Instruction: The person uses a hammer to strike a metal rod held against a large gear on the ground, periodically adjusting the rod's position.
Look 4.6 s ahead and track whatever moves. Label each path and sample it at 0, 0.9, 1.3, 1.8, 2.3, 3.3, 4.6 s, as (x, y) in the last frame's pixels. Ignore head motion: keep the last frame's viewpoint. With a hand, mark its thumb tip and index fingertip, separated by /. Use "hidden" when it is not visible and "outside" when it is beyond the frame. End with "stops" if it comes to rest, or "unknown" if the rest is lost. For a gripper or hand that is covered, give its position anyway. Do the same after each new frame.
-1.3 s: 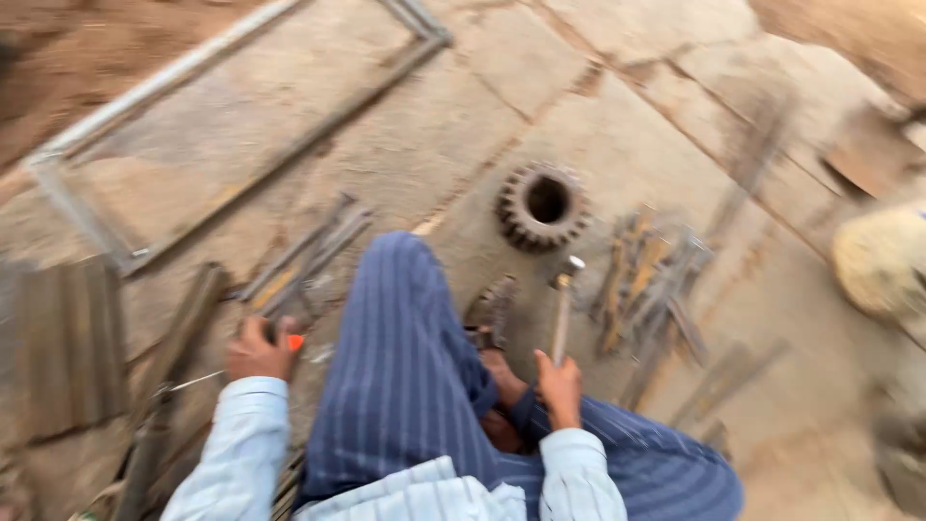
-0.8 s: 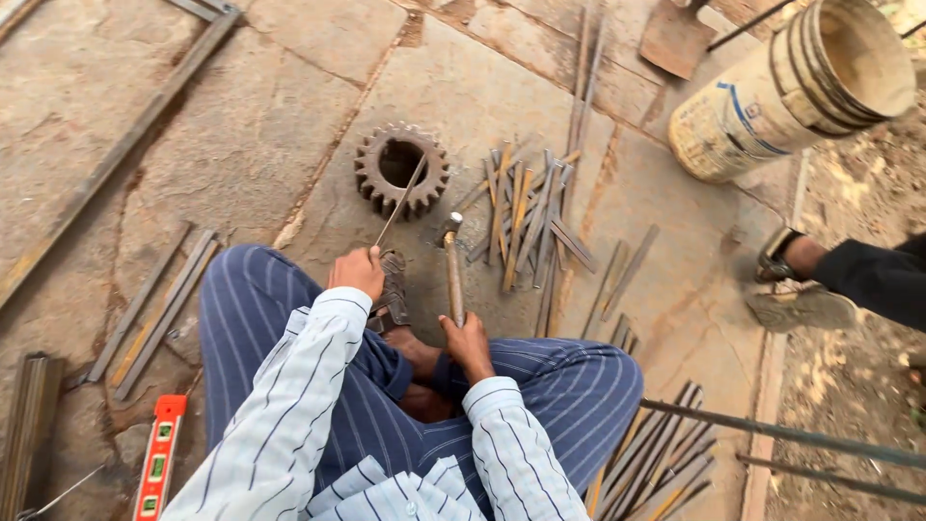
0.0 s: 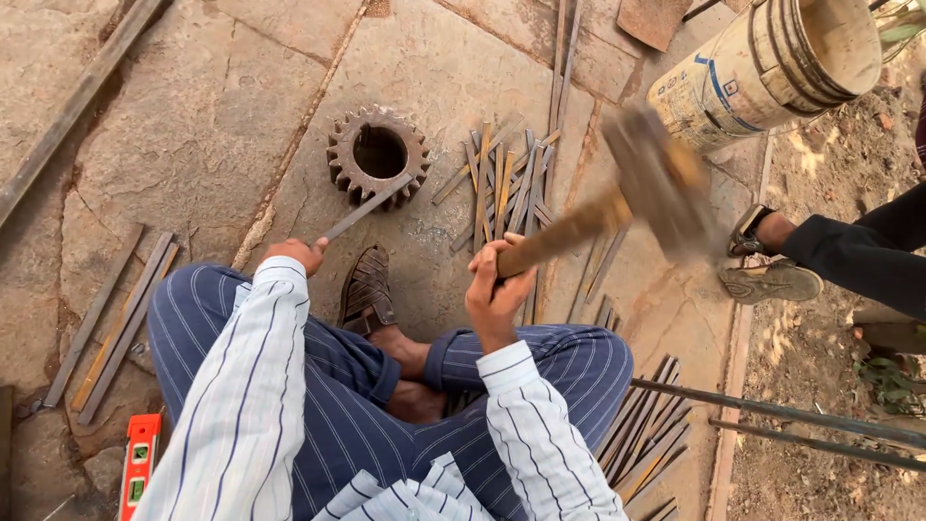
hammer with wooden handle: (586, 221) (608, 180) (480, 239) (432, 277) (431, 274) (400, 212) (403, 190)
flat metal rod: (362, 211) (370, 214) (378, 209) (381, 166) (379, 145) (370, 147) (364, 198)
left hand: (324, 238)/(295, 252) (337, 240)/(304, 253) (348, 239)/(317, 251) (373, 213)/(381, 225) (377, 157)/(401, 168) (364, 205)/(370, 230) (356, 263)/(355, 289)
right hand: (483, 254)/(498, 243) (487, 273)/(509, 256) (462, 295)/(471, 305) (432, 322)/(444, 329) (427, 325)/(438, 332) (396, 272)/(414, 260) (405, 254)/(411, 266)

